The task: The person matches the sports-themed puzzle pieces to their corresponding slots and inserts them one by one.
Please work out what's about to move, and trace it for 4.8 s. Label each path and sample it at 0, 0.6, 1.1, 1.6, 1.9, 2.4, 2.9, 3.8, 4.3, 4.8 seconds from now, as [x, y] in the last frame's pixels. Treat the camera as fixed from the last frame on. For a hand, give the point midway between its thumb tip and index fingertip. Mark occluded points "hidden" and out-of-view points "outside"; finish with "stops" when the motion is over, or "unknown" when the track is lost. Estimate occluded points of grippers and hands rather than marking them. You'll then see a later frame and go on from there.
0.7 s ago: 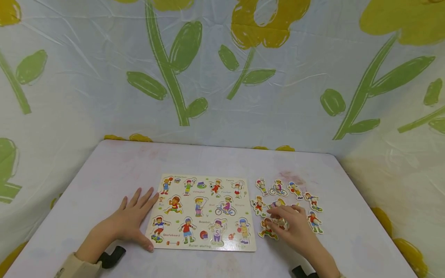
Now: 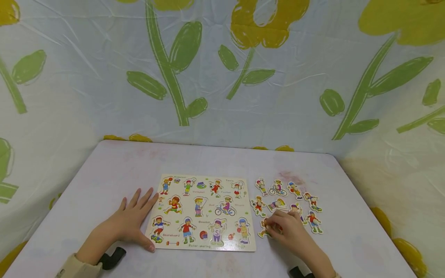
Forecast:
running child puzzle piece: [268, 229] [267, 228] [268, 225] [266, 219] [263, 213] [254, 207] [244, 202] [214, 190] [193, 188] [174, 189]
right hand: [273, 228] [274, 228] [275, 224] [272, 217] [268, 212] [260, 206] [251, 201] [220, 189] [200, 186] [182, 187]

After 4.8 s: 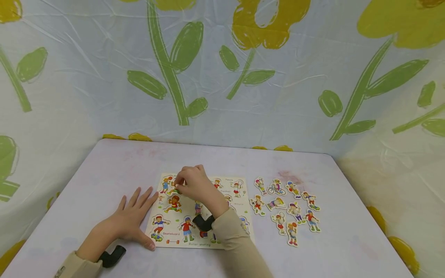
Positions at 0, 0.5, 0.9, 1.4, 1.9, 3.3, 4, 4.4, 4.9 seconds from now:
running child puzzle piece: [175, 188] [171, 202] stops
right hand: [183, 187] [177, 198] [179, 201] [181, 203] [181, 203] [215, 195] [249, 191] [263, 195] [265, 201]

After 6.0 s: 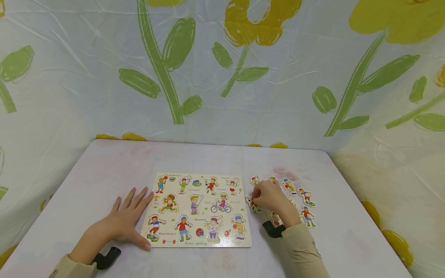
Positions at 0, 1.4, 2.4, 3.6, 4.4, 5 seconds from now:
soccer player puzzle piece: [253, 202] [230, 184] [210, 184] stops
right hand: [261, 200] [237, 181] [218, 183] [218, 184] [228, 181] [253, 182]

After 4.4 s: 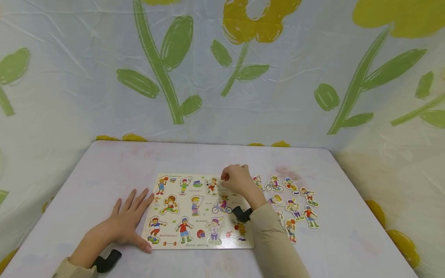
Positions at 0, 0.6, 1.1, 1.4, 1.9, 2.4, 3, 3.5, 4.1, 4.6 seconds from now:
golfer puzzle piece: hidden hidden [274, 201] [274, 201] [273, 202] [273, 202] [267, 197] [253, 192] [231, 191] [210, 192]
right hand: [229, 182] [255, 182] [278, 190] [282, 198] [281, 202] [281, 200] [271, 197] [257, 189] [234, 188] [213, 188]

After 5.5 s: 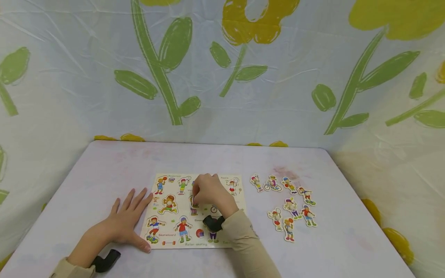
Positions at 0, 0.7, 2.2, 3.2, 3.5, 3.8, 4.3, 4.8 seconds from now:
right hand: [202, 200] [201, 204] [201, 207] [203, 197] [214, 192] [224, 189] [243, 181] [260, 180]

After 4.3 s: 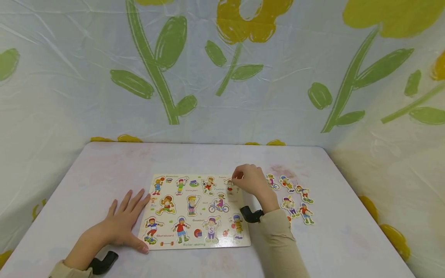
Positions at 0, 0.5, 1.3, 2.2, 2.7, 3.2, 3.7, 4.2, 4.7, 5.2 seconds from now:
jump-rope child puzzle piece: [254, 182] [254, 182] [254, 182] [254, 182] [252, 180] [247, 178] [238, 178] [226, 180] [215, 182] [205, 183]
right hand: [241, 180] [257, 178] [261, 185] [262, 183] [260, 181] [254, 179] [244, 180] [235, 182] [224, 185] [213, 184]

